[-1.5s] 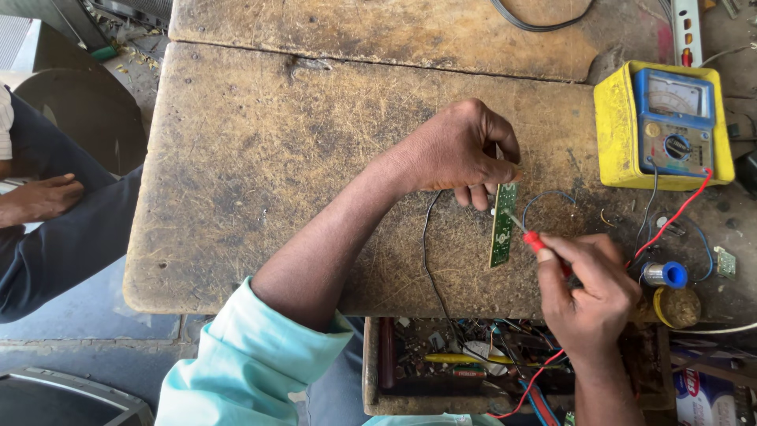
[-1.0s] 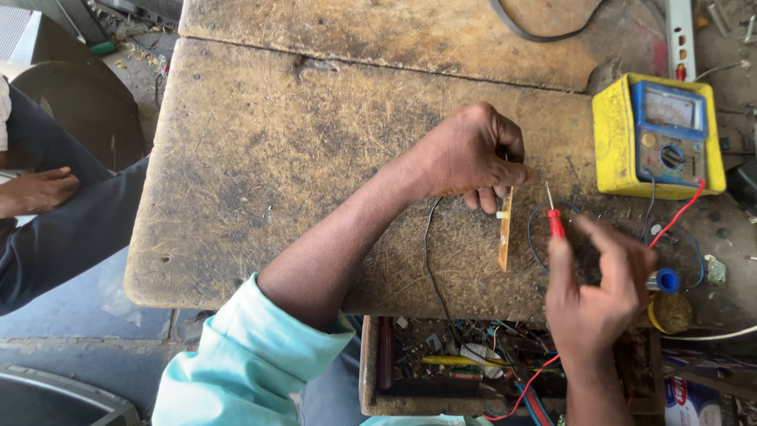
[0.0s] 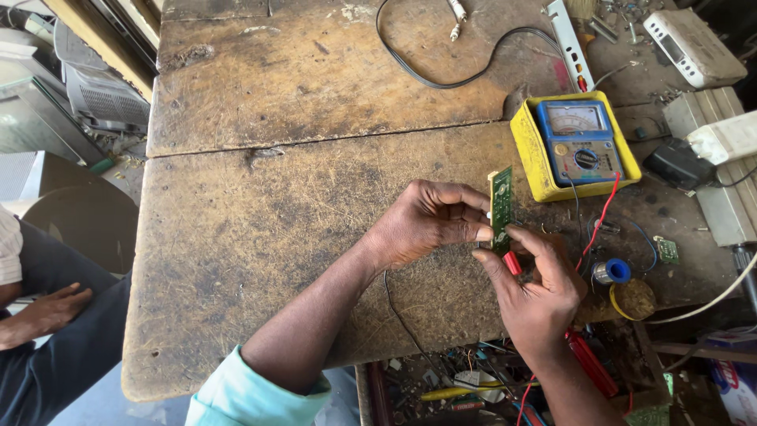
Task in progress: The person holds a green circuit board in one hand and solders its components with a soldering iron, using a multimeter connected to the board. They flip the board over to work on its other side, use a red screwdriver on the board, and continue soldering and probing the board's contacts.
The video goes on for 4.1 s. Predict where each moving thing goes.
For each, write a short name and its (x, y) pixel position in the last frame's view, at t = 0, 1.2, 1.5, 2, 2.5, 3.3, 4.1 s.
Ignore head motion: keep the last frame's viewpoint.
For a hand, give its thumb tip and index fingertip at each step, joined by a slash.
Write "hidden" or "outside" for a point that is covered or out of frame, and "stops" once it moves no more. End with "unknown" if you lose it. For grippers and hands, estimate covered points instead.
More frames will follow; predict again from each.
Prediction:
long green circuit board: (500, 211) (495, 217) (496, 222) (497, 229) stops
soldering iron: hidden hidden hidden (641, 302) (605, 287) (604, 298) (583, 317)
tiny white switch component: (488, 215) hidden hidden hidden hidden (489, 232) (486, 230)
left hand: (482, 232)/(496, 212) (476, 230)/(496, 211) (476, 236)/(496, 221) (477, 244)/(498, 227) (482, 249)/(500, 236) stops
right hand: (480, 252)/(508, 225) (729, 306)/(743, 297) (721, 305)/(730, 298) (691, 332)/(693, 324) (643, 314)/(645, 308) (632, 332)/(653, 316) (606, 363)/(630, 339)

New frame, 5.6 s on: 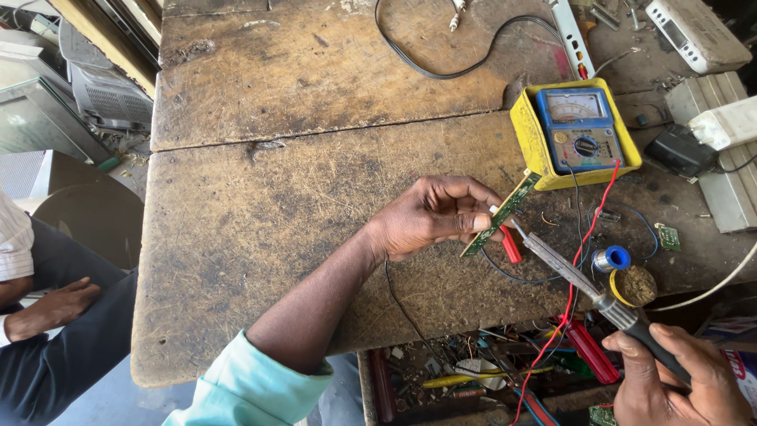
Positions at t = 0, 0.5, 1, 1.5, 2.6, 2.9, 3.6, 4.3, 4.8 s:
long green circuit board: (502, 213) (486, 201) (492, 210) (493, 209) (495, 209) (495, 210) (495, 204) stops
soldering iron: (607, 304) (604, 299) (586, 291) (581, 296) (579, 299) (577, 298) (562, 300) (569, 300) (562, 297)
left hand: (488, 224)/(504, 211) (474, 190)/(480, 198) (482, 198)/(488, 206) (484, 199)/(488, 210) (486, 200)/(489, 216) (486, 200)/(488, 215) (486, 195)/(487, 214) (487, 196)/(484, 216) (487, 196)/(481, 217)
right hand: (632, 353)/(663, 330) (626, 339)/(656, 324) (614, 327)/(644, 315) (602, 334)/(640, 320) (597, 338)/(633, 340) (590, 334)/(628, 336) (564, 346)/(597, 324) (573, 344)/(612, 335) (567, 336)/(601, 325)

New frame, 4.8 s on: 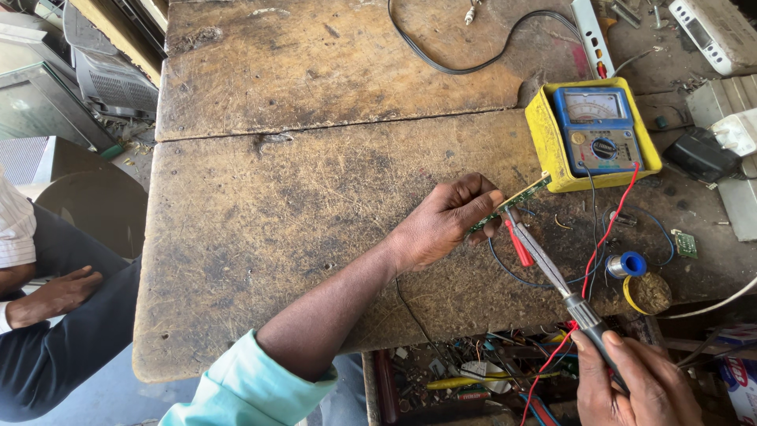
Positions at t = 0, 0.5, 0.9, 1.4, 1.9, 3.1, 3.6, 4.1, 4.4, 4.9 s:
soldering iron: (574, 303) (570, 301) (571, 296) (569, 297) (569, 297) (601, 297) (596, 294) (587, 297) (592, 300) (604, 299)
left hand: (500, 197)/(493, 218) (500, 196)/(496, 214) (500, 194)/(494, 215) (497, 190)/(500, 209) (496, 192)/(494, 212) (499, 195)/(520, 196) (504, 200)/(525, 204) (500, 203)/(518, 202) (500, 210)/(517, 207) (503, 216)/(518, 210)
right hand: (577, 342)/(614, 333) (573, 341)/(606, 326) (576, 333)/(615, 331) (569, 333)/(606, 329) (573, 334)/(601, 322) (629, 339)/(651, 330) (620, 332)/(646, 329) (594, 338)/(628, 326) (605, 343)/(623, 330) (618, 333)/(657, 324)

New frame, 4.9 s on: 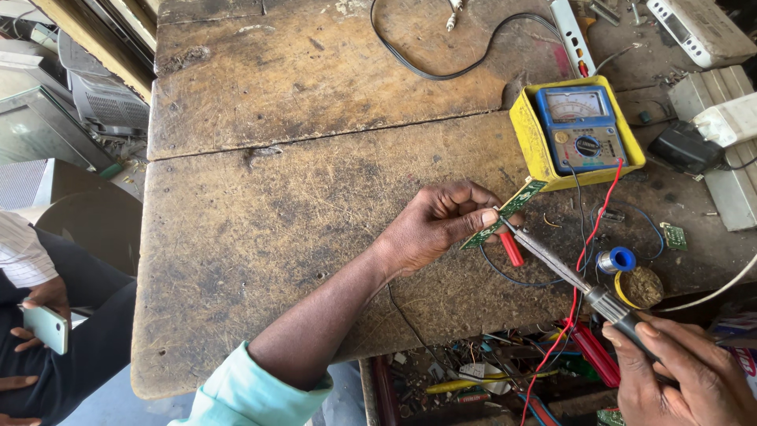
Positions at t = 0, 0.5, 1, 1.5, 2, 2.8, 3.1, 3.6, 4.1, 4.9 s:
left hand: (493, 219)/(507, 212) (491, 220)/(500, 217) (490, 216)/(498, 217) (486, 204)/(506, 209) (487, 207)/(508, 216) (485, 203)/(502, 217) (487, 207)/(502, 217) (488, 207)/(504, 212) (488, 208)/(504, 212) (491, 214)/(495, 227)
right hand: (612, 330)/(648, 320) (609, 329)/(649, 321) (603, 325)/(638, 320) (626, 329)/(649, 319) (617, 328)/(652, 313) (598, 344)/(637, 331) (601, 342)/(639, 327) (609, 339)/(646, 327) (600, 347)/(623, 314) (598, 341)/(631, 332)

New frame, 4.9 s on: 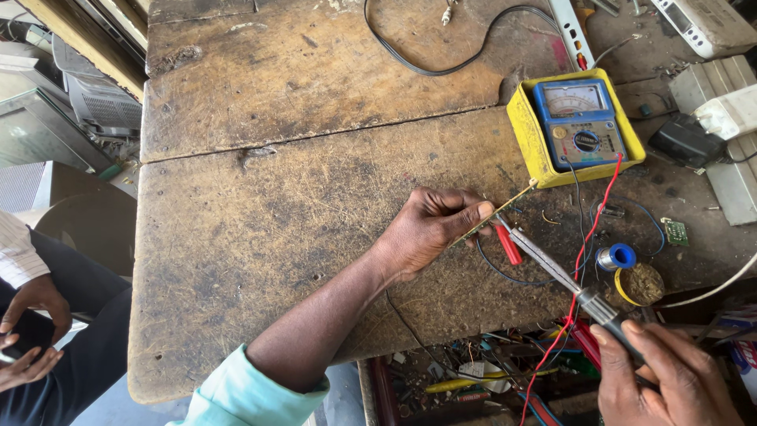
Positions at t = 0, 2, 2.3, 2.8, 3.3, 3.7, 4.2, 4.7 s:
long green circuit board: (492, 215) (457, 256) stops
soldering iron: (587, 298) hidden outside outside (748, 242) stops
tiny white switch component: hidden (487, 217) (481, 225) (505, 221) (508, 227) (510, 228) (510, 226) (511, 233)
left hand: (489, 212)/(494, 224) (477, 218)/(492, 209) (473, 227)/(488, 217) (495, 228)/(511, 217) (498, 234)/(511, 223) (499, 234)/(512, 223) (504, 241)/(513, 224) (503, 238)/(512, 232)

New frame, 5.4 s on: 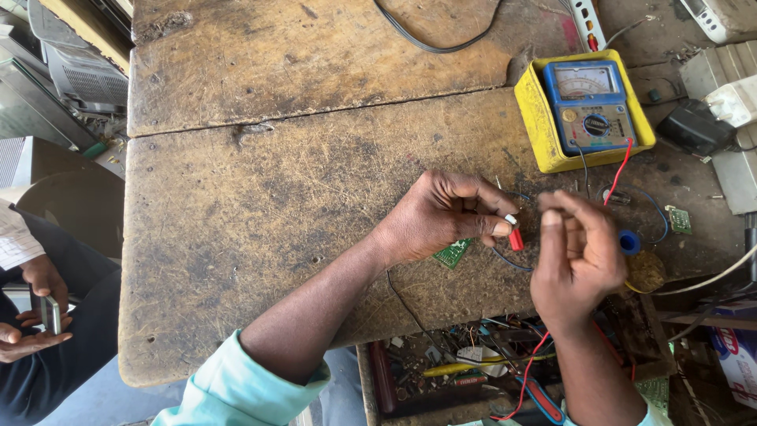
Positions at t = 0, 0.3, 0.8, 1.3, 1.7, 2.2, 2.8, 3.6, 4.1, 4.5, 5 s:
small red screwdriver: (513, 232) (513, 232) (513, 232) (513, 232) (513, 232) (513, 232) (513, 232) (513, 232) (513, 232) (513, 232) (535, 208)
tiny white switch component: (511, 220) (510, 220) (507, 218) (510, 210) (516, 207) (514, 206) (513, 206) (527, 213) hidden hidden hidden
left hand: (503, 228)/(515, 213) (503, 226)/(513, 216) (501, 227)/(513, 216) (502, 220)/(514, 208) (503, 218)/(512, 207) (502, 211)/(509, 205) (485, 194)/(489, 192) (504, 217)/(518, 203) (497, 205)/(512, 192) (493, 197)/(500, 192) (494, 192)/(501, 194)
right hand: (549, 211)/(556, 197) (525, 221)/(535, 215) (519, 222)/(527, 214) (518, 218)/(522, 207) (522, 213)/(525, 205) (520, 212)/(523, 204) (518, 211)/(522, 204) (534, 220)/(536, 209) (547, 212)/(548, 198) (541, 244)/(556, 229) (544, 224)/(563, 213)

